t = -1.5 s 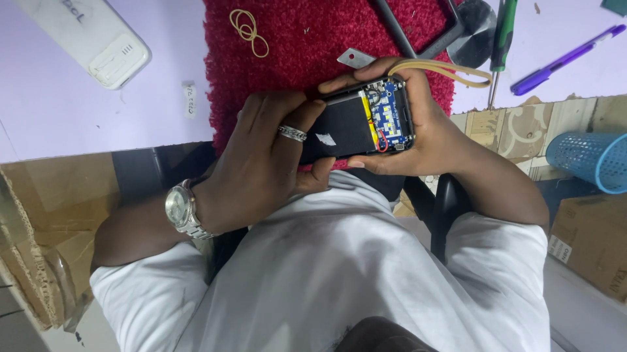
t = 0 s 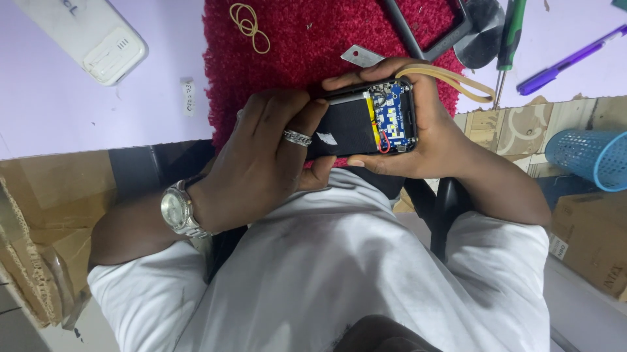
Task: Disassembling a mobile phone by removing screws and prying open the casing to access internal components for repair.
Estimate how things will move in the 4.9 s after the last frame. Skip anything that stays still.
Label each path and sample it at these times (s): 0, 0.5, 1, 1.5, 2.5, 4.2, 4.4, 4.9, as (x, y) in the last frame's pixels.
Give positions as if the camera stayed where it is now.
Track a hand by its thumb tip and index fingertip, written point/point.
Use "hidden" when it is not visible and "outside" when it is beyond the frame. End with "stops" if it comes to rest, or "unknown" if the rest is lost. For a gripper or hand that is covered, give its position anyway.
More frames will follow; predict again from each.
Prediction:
opened phone with exposed battery and blue circuit board: (346, 124) (345, 122) (344, 126) (348, 113) (344, 122) (295, 79) (285, 75) (290, 77)
left hand: (335, 150)/(318, 101) (333, 147)/(317, 102) (334, 150)/(319, 103) (339, 144)/(315, 101) (334, 155)/(313, 67) (252, 66)/(306, 53) (248, 79)/(273, 31) (223, 62)/(327, 95)
right hand: (352, 166)/(370, 84) (354, 163)/(370, 82) (351, 167)/(369, 86) (365, 148)/(377, 55) (369, 146)/(370, 64) (370, 79)/(380, 49) (366, 67)/(382, 63) unknown

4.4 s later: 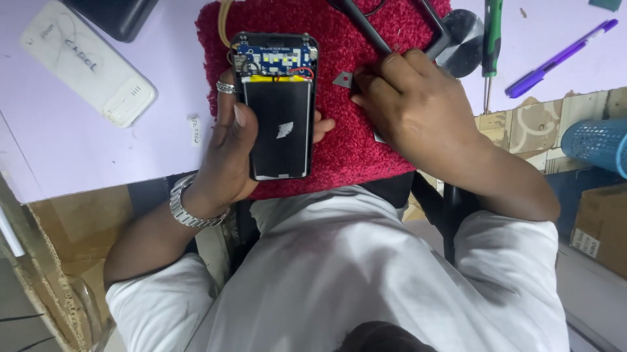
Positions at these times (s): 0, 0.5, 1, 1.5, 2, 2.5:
clear-handled screwdriver: hidden hidden hidden (412, 75) (384, 103) (389, 119)
left hand: (245, 114)/(266, 67) (222, 103)/(319, 118) (215, 104)/(309, 88) (217, 97)/(309, 78) (224, 107)/(305, 80) (224, 104)/(307, 88)

